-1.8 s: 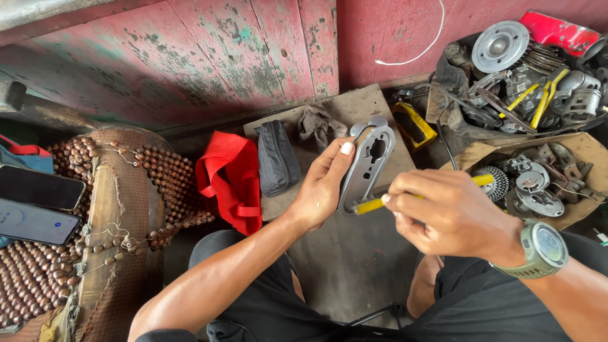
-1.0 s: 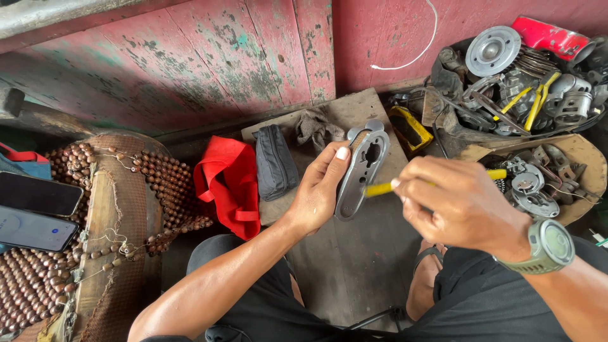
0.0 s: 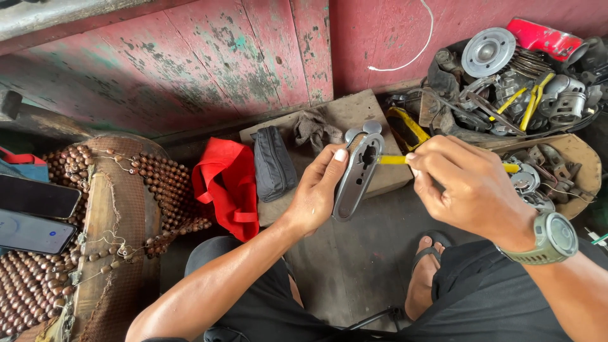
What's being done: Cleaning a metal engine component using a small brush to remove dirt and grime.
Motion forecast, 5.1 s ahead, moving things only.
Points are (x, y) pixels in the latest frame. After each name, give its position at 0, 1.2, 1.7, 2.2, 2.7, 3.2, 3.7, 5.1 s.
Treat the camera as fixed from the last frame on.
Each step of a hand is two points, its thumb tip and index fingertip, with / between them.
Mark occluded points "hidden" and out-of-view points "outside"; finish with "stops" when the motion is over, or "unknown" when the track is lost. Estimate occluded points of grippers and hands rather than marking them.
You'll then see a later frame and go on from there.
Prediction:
oblong grey metal engine cover: (358, 177) (361, 185) (366, 190) (366, 185) (366, 186) (367, 184) (364, 186) (363, 174)
small yellow-handled brush: (448, 164) (446, 165) (438, 168) (429, 181) (435, 171) (414, 191) (436, 170) (421, 183)
left hand: (342, 153)/(361, 157) (348, 159)/(365, 167) (352, 162)/(369, 173) (352, 159)/(369, 169) (347, 156)/(371, 164) (349, 156)/(369, 170) (348, 157)/(371, 164) (344, 148)/(361, 163)
right hand: (422, 162)/(422, 173) (423, 160)/(417, 164) (417, 163)/(419, 166) (401, 182)/(405, 187) (407, 169)/(408, 173) (385, 196)/(396, 204) (410, 169)/(405, 167) (398, 183)/(392, 186)

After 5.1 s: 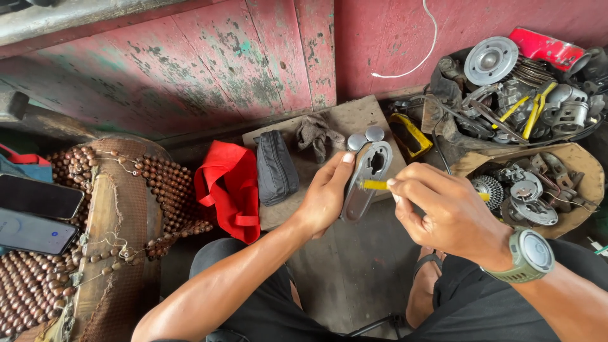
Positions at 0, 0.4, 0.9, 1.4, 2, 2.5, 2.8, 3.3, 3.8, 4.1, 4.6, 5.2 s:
oblong grey metal engine cover: (367, 181) hidden hidden hidden hidden (379, 163) (374, 178) (372, 186) (374, 191) stops
small yellow-handled brush: (426, 191) (365, 186) (332, 206) (325, 210) (321, 210) (428, 126) (438, 155) (417, 164) (423, 160) (414, 171) (427, 158) (417, 162)
left hand: (349, 154)/(365, 170) (378, 152)/(366, 150) (380, 155)/(368, 152) (376, 161)/(371, 163) (379, 163)/(369, 162) (374, 137)/(380, 141) (368, 152)/(376, 158) (374, 157)/(385, 165) (371, 158)/(386, 169) (376, 160)/(392, 174) (374, 163)/(392, 176) (372, 164)/(386, 174)
right hand: (403, 191)/(396, 193) (356, 188)/(354, 188) (326, 216)/(326, 211) (317, 219)/(318, 219) (315, 221)/(318, 225) (437, 129)/(438, 119) (415, 160)/(410, 150) (394, 179)/(390, 183) (398, 179)/(401, 187) (392, 192)/(397, 202) (405, 175)/(415, 188) (395, 185)/(404, 197)

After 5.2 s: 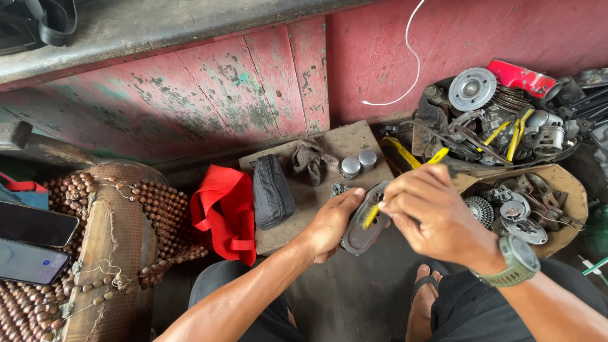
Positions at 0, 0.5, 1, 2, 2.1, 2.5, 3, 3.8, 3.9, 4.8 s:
small yellow-handled brush: (406, 187) (411, 181) (403, 195) (411, 183) (403, 193) (401, 195) (405, 187) (414, 183) (431, 172) (407, 191)
right hand: (386, 208)/(395, 220) (394, 197)/(402, 211) (384, 215)/(389, 225) (393, 198)/(395, 209) (386, 211)/(386, 221) (384, 214)/(382, 221) (386, 207)/(382, 210) (393, 200)/(397, 209) (410, 188)/(407, 190) (394, 205)/(385, 218)

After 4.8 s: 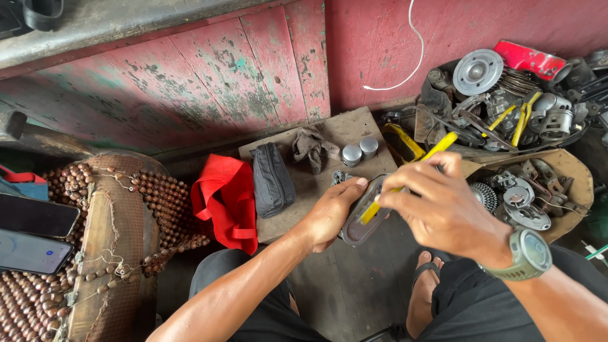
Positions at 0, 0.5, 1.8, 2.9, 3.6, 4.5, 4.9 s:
small yellow-handled brush: (408, 178) (418, 164) (397, 180) (397, 179) (404, 171) (396, 181) (395, 183)
left hand: (365, 179)/(379, 193) (361, 175)/(377, 192) (355, 182)/(373, 192) stops
right hand: (393, 192)/(384, 205) (403, 179)/(393, 191) (394, 200)/(377, 205) (386, 205)/(377, 203) (388, 196)/(380, 194) (381, 208)/(377, 206) (382, 208)/(375, 207)

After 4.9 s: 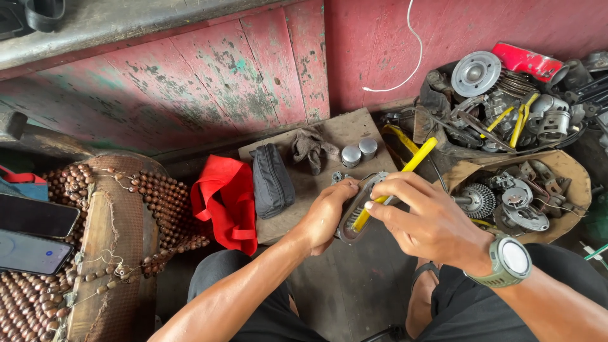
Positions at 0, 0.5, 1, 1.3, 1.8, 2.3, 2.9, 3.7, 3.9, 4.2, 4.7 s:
small yellow-handled brush: (394, 184) (400, 176) (407, 170) (399, 179) (403, 174) (399, 181) (398, 181) (398, 182) (407, 174) stops
left hand: (355, 184)/(367, 197) (354, 186)/(370, 198) (353, 185)/(366, 198) (354, 187)/(366, 199) (353, 184)/(365, 197) (352, 183)/(363, 198) (353, 186)/(367, 197) (350, 182)/(367, 191) (347, 181)/(369, 188) (347, 181)/(370, 184) (345, 178)/(363, 186)
right hand: (381, 209)/(374, 207) (384, 199)/(378, 199) (389, 191)/(385, 193) (382, 202)/(376, 201) (386, 194)/(382, 196) (377, 206)/(376, 202) (381, 206)/(374, 203) (378, 206)/(376, 204) (384, 195)/(383, 195) (387, 192)/(385, 192) (382, 198)/(380, 196)

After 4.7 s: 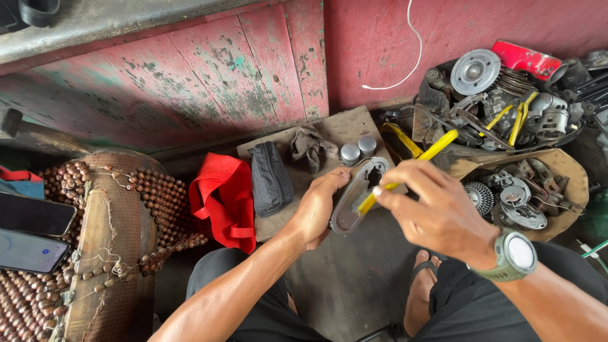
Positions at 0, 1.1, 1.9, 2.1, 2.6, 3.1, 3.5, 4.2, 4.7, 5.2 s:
small yellow-handled brush: (408, 173) (417, 163) (427, 160) (409, 175) (424, 162) (417, 172) (414, 176) (430, 161) (420, 173) (421, 171)
left hand: (345, 176)/(363, 184) (341, 174)/(360, 180) (339, 172)/(359, 175) (335, 168)/(356, 169) stops
right hand: (382, 196)/(380, 194) (396, 181)/(390, 184) (403, 177)/(397, 180) (385, 198)/(381, 197) (407, 177)/(394, 182) (389, 193)/(388, 192) (386, 199)/(385, 196) (408, 176)/(401, 180) (395, 189)/(391, 191) (397, 186)/(393, 189)

